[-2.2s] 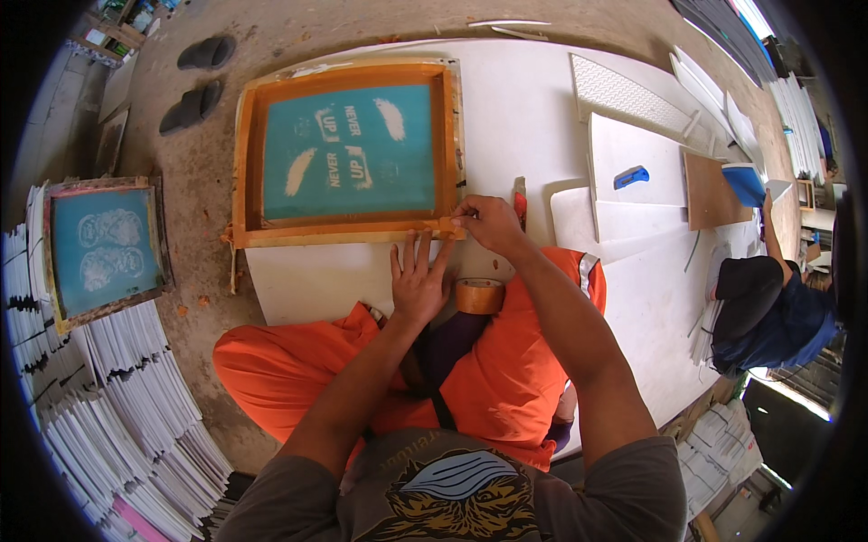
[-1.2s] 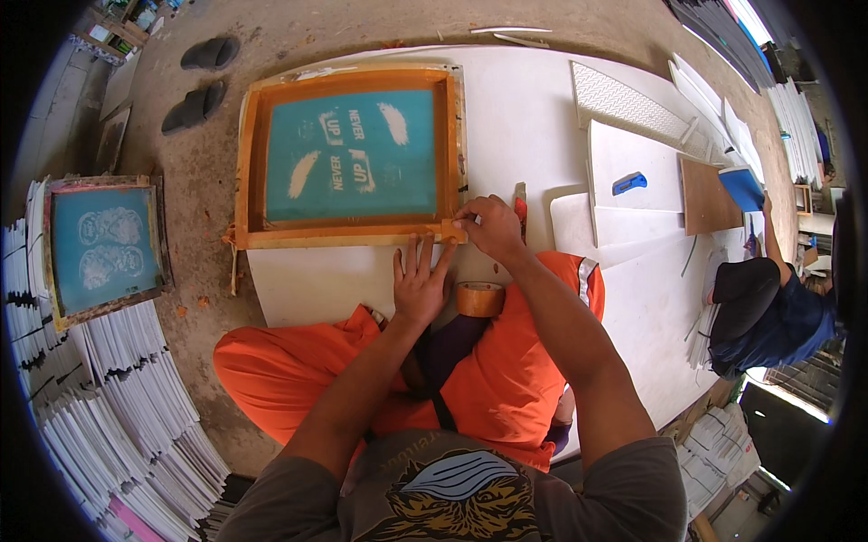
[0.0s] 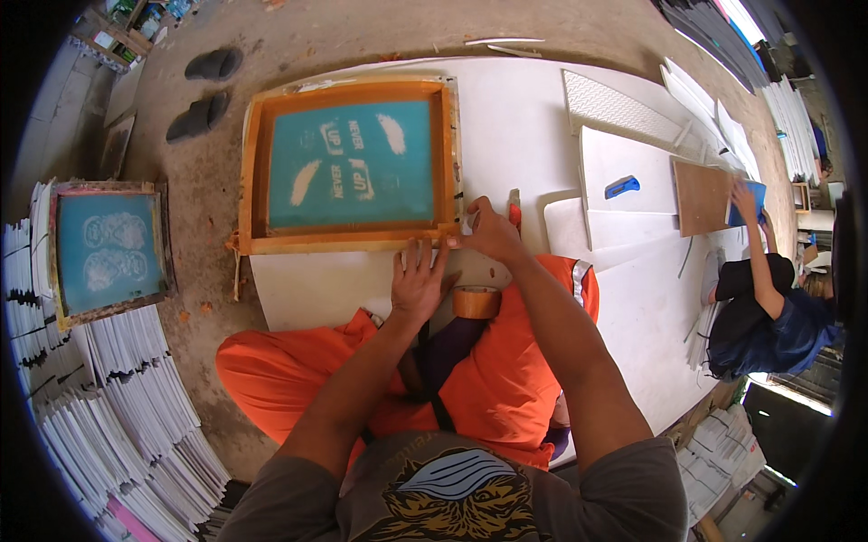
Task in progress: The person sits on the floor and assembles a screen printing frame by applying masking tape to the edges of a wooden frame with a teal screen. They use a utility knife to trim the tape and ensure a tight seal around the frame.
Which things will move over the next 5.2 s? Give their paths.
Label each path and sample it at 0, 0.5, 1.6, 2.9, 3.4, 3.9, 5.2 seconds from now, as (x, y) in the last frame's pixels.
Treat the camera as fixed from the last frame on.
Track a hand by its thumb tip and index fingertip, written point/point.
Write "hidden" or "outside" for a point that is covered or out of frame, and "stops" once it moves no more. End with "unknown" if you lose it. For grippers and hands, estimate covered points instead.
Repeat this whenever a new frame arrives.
red utility knife: (514, 211) (513, 222) (458, 238) (517, 191) (505, 191) (506, 202) (506, 202)
left hand: (454, 274)/(443, 238) (454, 267)/(440, 234) (439, 222)/(432, 226) (440, 245)/(437, 231) (447, 250)/(438, 230) stops
right hand: (451, 237)/(476, 211) (507, 210)/(524, 203) (477, 251)/(471, 240) (519, 204)/(528, 192) (512, 205)/(525, 187) (471, 236)/(484, 214) (450, 240)/(461, 223)

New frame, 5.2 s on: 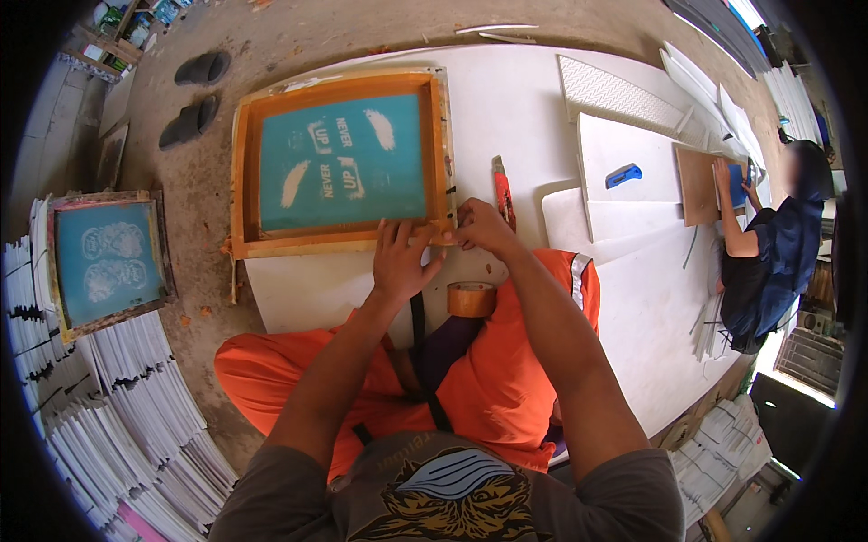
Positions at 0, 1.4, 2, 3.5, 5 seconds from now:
left hand: (440, 252)/(433, 225) (436, 248)/(424, 220) (442, 251)/(432, 220) (423, 264)/(415, 226) (435, 280)/(444, 259)
right hand: (446, 235)/(458, 217) (441, 214)/(460, 219) (446, 197)/(456, 217) (446, 215)/(468, 221) (456, 246)/(464, 218)

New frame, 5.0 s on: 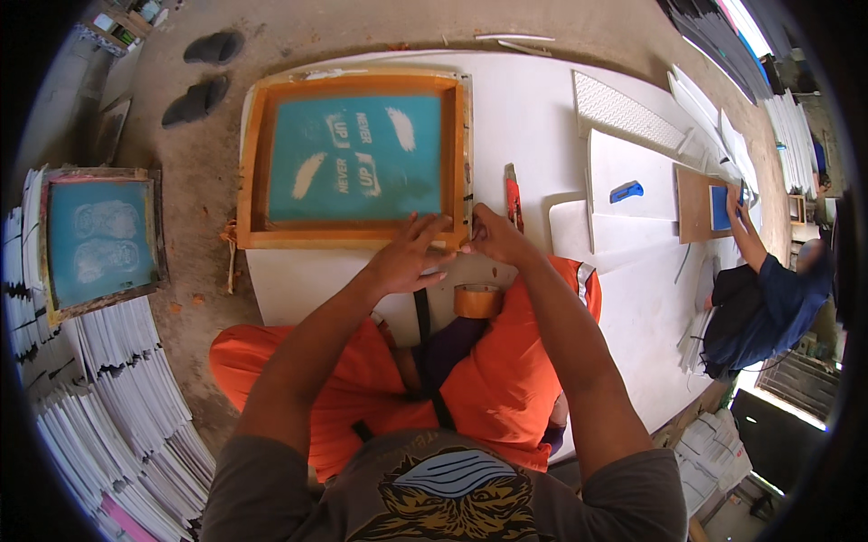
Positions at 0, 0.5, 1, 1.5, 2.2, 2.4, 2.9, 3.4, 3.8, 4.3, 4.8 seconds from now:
wooden printing frame with teal lettered screen: (354, 159) (355, 180) (333, 182) (318, 180) (330, 179) (345, 173) (363, 177) (373, 191) stops
roll of brown tape: (477, 301) (477, 301) (477, 301) (477, 301) (477, 301) (477, 301) (477, 301) (477, 301) (475, 298) (452, 270) (391, 343)
left hand: (440, 280)/(450, 260) (369, 256)/(359, 240) (341, 226)/(307, 241) (344, 221)/(286, 232) (337, 239)/(313, 231) (313, 221)/(295, 212) (293, 239)/(298, 244) (273, 241)/(283, 241) (394, 258)/(399, 259) (361, 256)/(370, 241) (311, 311)/(324, 251)
right hand: (462, 249)/(471, 221) (450, 248)/(469, 214) (449, 236)/(477, 208) (443, 190)/(473, 183) (469, 177)/(495, 163) (473, 186)/(498, 175) (478, 202)/(488, 209) (477, 214)/(491, 211) (490, 302)/(485, 273) (469, 282)/(465, 241) (418, 335)/(417, 291)

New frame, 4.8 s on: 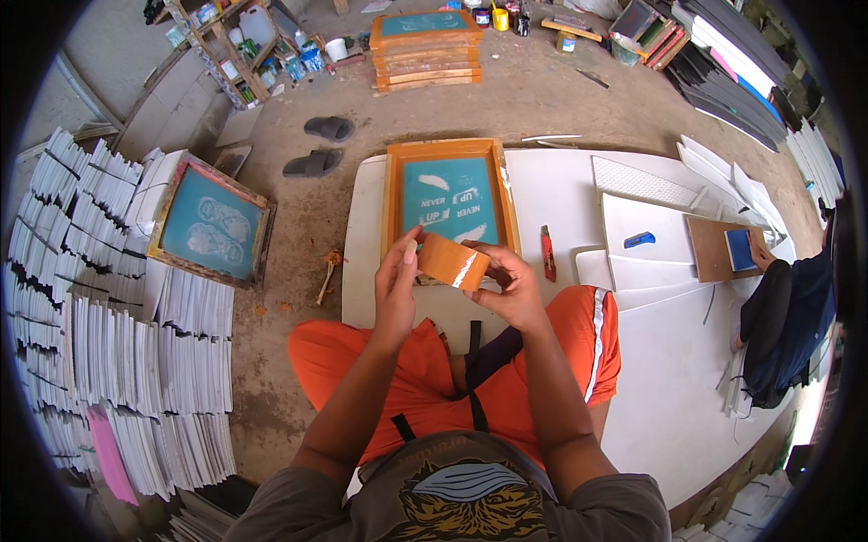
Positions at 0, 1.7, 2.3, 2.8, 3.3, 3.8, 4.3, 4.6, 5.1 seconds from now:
roll of brown tape: (452, 263) (438, 274) (440, 276) (442, 277) (443, 279) (448, 287) (452, 291) (453, 292) (444, 288)
left hand: (407, 249)/(419, 228) (452, 276)/(431, 244) (456, 278)/(433, 246) (457, 275)/(438, 248) (458, 283)/(439, 251) (463, 297)/(446, 259) (468, 308)/(454, 264) (469, 309)/(455, 265) (455, 299)/(442, 261)
right hand: (468, 292)/(470, 252) (478, 291)/(479, 281) (477, 295)/(478, 283) (481, 295)/(486, 289) (480, 290)/(480, 264) (472, 305)/(463, 281) (475, 306)/(469, 296) (476, 310)/(468, 298) (486, 300)/(473, 275)

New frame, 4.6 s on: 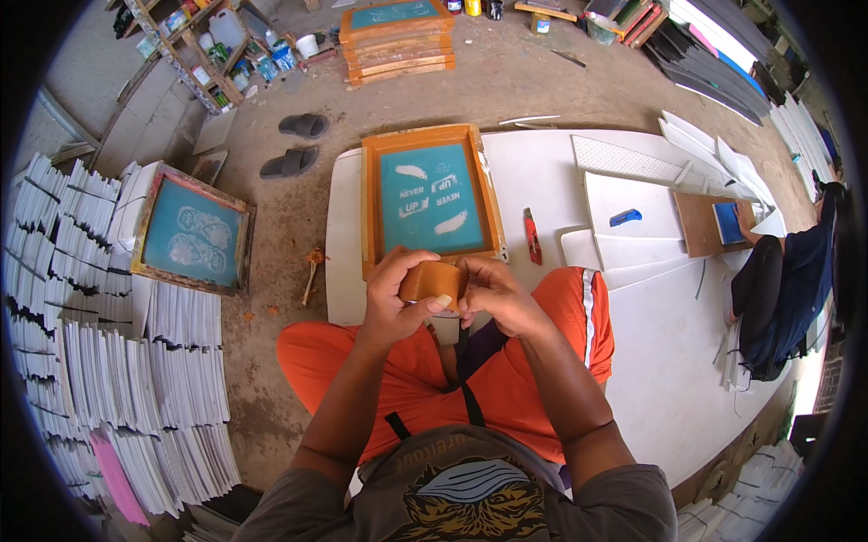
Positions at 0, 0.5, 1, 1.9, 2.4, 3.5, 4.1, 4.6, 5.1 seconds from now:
roll of brown tape: (433, 285) (423, 281) (417, 275) (413, 271) (415, 275) (418, 282) (419, 288) (412, 284) (419, 288)
left hand: (451, 301)/(433, 256) (436, 291)/(420, 252) (434, 280)/(416, 247) (433, 280)/(407, 245) (440, 289)/(407, 248) (442, 302)/(408, 256) (440, 307)/(407, 261) (437, 303)/(402, 258) (443, 308)/(410, 263)
right hand: (459, 301)/(451, 289) (468, 290)/(453, 264) (452, 299)/(458, 286) (451, 290)/(451, 280) (450, 289)/(451, 282) (452, 290)/(450, 285) (453, 291)/(457, 290) (447, 292)/(448, 287) (452, 294)/(457, 292)

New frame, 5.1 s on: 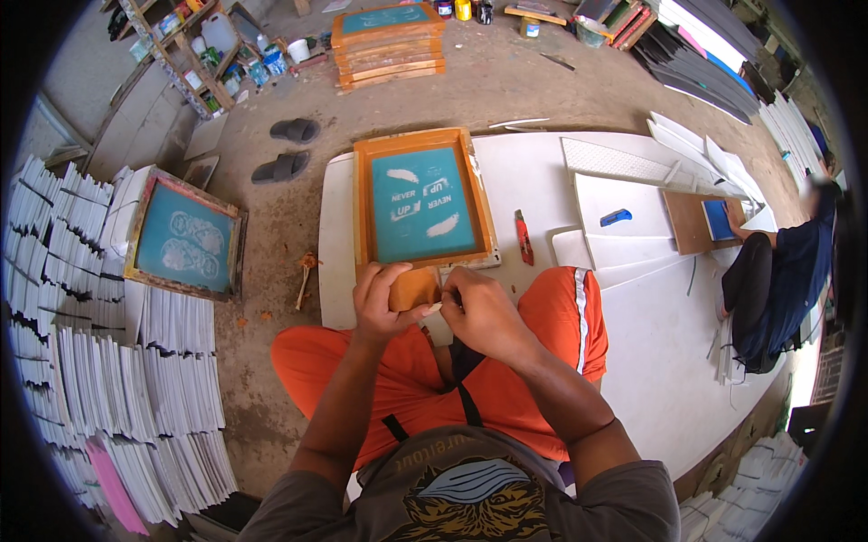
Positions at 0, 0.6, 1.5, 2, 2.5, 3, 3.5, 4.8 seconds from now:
roll of brown tape: (414, 289) (413, 283) (414, 283) (434, 282) (434, 299) (447, 294) (470, 294) (495, 306)
left hand: (438, 308)/(405, 265) (437, 298)/(403, 261) (397, 289)/(391, 263) (451, 301)/(437, 275) (438, 293)/(435, 284) (429, 280)/(428, 282) (443, 282)/(442, 289) (463, 305)/(463, 308)
right hand: (447, 295)/(452, 292) (446, 291)/(453, 291) (469, 272)/(464, 284) (453, 274)/(458, 275) (438, 283)/(445, 277) (450, 316)/(455, 284) (483, 309)/(470, 278) (491, 299)/(494, 295)

